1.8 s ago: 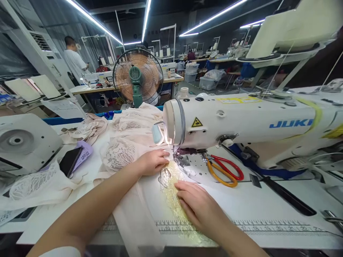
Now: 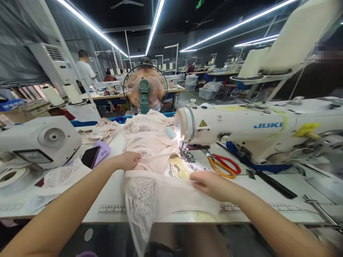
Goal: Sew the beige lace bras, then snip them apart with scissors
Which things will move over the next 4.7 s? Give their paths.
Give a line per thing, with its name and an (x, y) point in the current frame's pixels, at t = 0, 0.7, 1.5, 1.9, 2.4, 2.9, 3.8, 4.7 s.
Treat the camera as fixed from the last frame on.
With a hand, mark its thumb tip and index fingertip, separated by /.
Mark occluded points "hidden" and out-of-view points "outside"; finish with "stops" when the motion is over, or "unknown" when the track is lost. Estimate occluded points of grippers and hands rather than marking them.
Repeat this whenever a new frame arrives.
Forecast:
beige lace bra: (161, 194) (163, 186) (160, 187) (160, 184) (160, 183) (162, 180) (161, 181) (154, 176)
left hand: (138, 162)/(141, 164) (176, 147)/(173, 150) (181, 172)/(181, 165) (181, 167)/(181, 161) (181, 167)/(181, 162) unknown
right hand: (199, 181)/(199, 188) (177, 182)/(173, 174) (191, 186)/(185, 177) (190, 185)/(185, 176) (192, 184)/(186, 176) (193, 184)/(186, 177) (193, 184)/(187, 175) (191, 183)/(185, 171)

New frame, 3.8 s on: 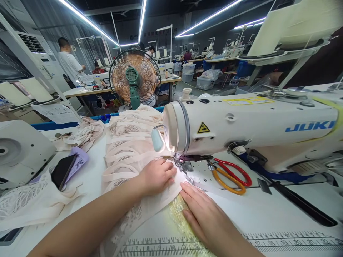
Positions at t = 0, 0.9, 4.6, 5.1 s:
beige lace bra: (147, 203) (138, 198) (153, 193) (155, 192)
left hand: (174, 180)/(175, 173) (173, 184)/(179, 182) (163, 157)/(169, 152) (166, 157)/(169, 152)

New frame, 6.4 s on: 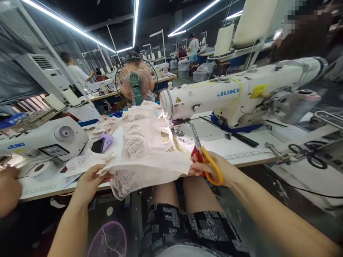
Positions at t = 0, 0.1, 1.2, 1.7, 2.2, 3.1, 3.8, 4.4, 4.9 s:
scissors with red and orange handles: (203, 157) (219, 185) (221, 214) (212, 215) (218, 217) (210, 211) (226, 221) (228, 222) (226, 220)
beige lace bra: (147, 171) (148, 199) (166, 236) (163, 233) (184, 222) (182, 213) (187, 221) (186, 225) (185, 223)
left hand: (112, 167)/(112, 166) (103, 206)/(107, 200) (195, 222)/(191, 236) (191, 225)/(179, 234) (206, 218)/(214, 221) (208, 223)/(209, 227) (191, 212)/(188, 197) (190, 218)/(192, 212) (190, 212)/(189, 215)
right hand: (188, 162)/(196, 160) (204, 190)/(211, 190) (219, 230)/(228, 224) (213, 230)/(222, 224) (205, 230)/(208, 226) (215, 220)/(216, 215) (214, 225)/(214, 219) (212, 223)/(217, 222) (210, 219)/(216, 221)

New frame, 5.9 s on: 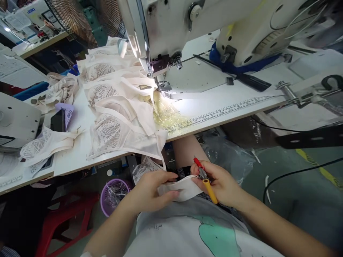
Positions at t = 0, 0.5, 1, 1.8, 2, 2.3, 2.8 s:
scissors with red and orange handles: (205, 181) (201, 177) (193, 175) (193, 171) (195, 172) (204, 175) (208, 182)
left hand: (176, 191)/(181, 179) (178, 178)/(175, 183) (165, 171)/(167, 171) (170, 175)/(160, 176) (173, 175)/(165, 176) (182, 174)/(172, 176) (182, 174)/(172, 176)
right hand: (191, 180)/(195, 178) (188, 178)/(188, 174) (177, 189)/(178, 173) (176, 176)/(179, 174) (178, 177)/(183, 175) (195, 184)/(194, 177) (206, 200)/(215, 188)

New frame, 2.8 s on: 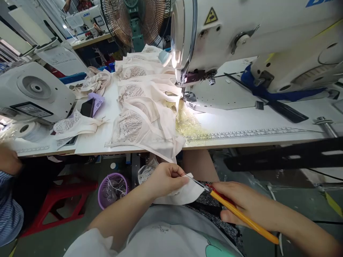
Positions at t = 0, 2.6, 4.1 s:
scissors with red and orange handles: (219, 198) (208, 164) (176, 160)
beige lace bra: (174, 190) (165, 173) (162, 152)
beige lace bra: (144, 130) (123, 119) (125, 121)
left hand: (194, 181)/(183, 181) (152, 135)/(152, 129) (153, 153)/(157, 145)
right hand: (215, 214)/(224, 206) (194, 169)/(194, 168) (181, 146)/(180, 157)

